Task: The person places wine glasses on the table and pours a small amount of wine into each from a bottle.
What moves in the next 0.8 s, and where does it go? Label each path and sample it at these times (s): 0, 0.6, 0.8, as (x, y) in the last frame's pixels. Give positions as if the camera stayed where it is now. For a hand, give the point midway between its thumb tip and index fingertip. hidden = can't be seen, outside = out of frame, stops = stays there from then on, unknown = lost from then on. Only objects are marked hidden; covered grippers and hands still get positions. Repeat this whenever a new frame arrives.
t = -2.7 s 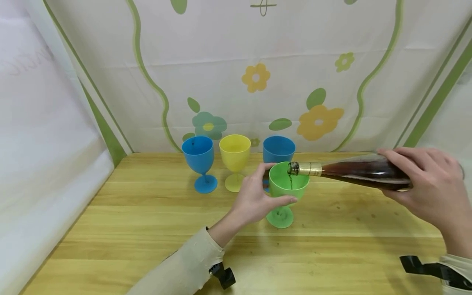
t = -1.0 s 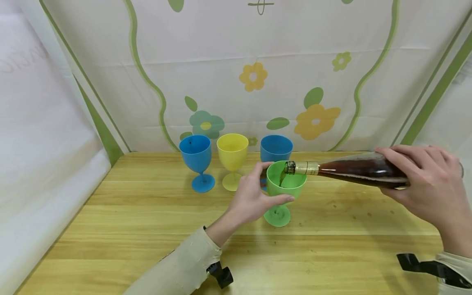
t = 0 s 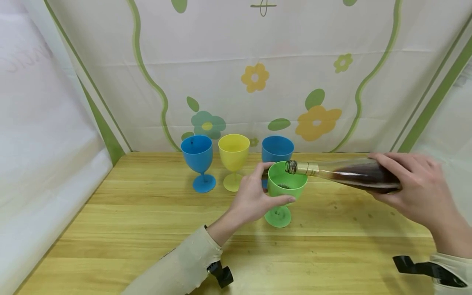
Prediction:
right hand: (374, 175) (359, 181) (363, 182)

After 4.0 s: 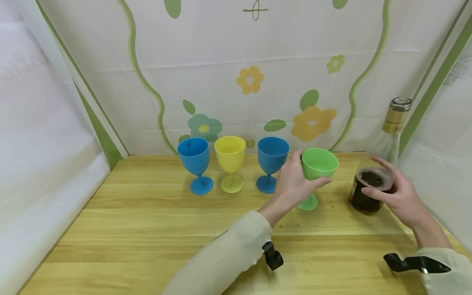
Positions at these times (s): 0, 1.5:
green plastic wine glass: (316, 173) (319, 162)
left hand: (319, 165) (320, 153)

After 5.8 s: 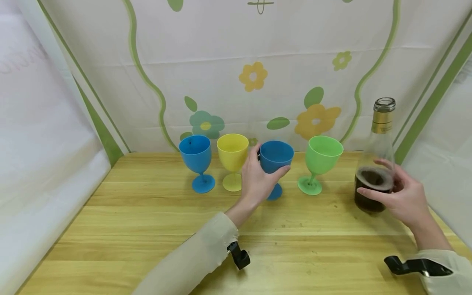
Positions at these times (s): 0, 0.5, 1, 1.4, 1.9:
blue plastic wine glass: (276, 166) (277, 171) (277, 175) (277, 178) (277, 180)
left hand: (276, 154) (276, 160) (277, 165) (277, 168) (277, 170)

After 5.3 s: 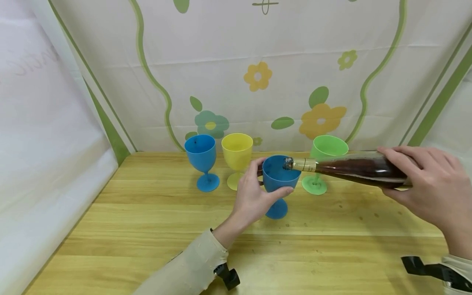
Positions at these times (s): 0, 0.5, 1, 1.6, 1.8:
right hand: (387, 167) (388, 164) (387, 166) (381, 174) (378, 175)

